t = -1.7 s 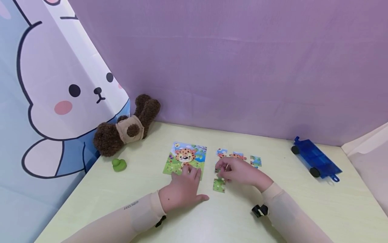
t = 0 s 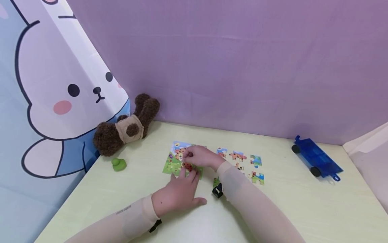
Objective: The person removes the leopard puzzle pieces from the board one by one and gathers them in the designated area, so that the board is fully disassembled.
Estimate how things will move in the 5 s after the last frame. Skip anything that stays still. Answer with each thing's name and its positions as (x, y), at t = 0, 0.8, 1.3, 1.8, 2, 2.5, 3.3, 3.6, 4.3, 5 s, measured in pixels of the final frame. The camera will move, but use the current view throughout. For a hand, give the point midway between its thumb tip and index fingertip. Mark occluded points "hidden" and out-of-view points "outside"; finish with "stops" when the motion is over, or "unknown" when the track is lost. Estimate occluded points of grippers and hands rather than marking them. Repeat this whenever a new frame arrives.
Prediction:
puzzle piece with leopard body: (184, 168) (184, 168) (183, 169) (182, 166) (181, 160) (199, 150) (236, 169) (239, 185) (240, 188) (240, 189)
right hand: (181, 161) (181, 163) (180, 165) (176, 164) (179, 157) (199, 146) (236, 163) (237, 179) (236, 184) (237, 181)

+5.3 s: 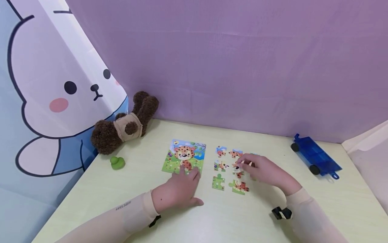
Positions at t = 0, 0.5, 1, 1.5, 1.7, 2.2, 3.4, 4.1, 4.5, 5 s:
green corner puzzle piece: (197, 165) (197, 165) (197, 165) (197, 165) (197, 165) (197, 165) (196, 169) (195, 168) (203, 162) (228, 157)
right hand: (237, 166) (230, 144) (215, 142) (197, 147) (192, 152) (190, 160) (191, 166) (192, 165) (200, 159) (227, 155)

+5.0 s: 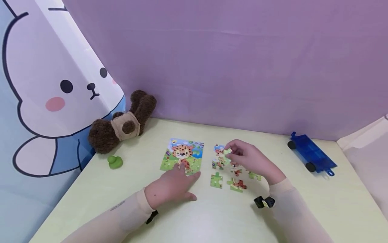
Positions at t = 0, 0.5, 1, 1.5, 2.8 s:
green corner puzzle piece: (226, 155) (251, 160) (259, 174) (255, 189) (257, 191)
right hand: (225, 154) (249, 158) (259, 171) (254, 184) (251, 183)

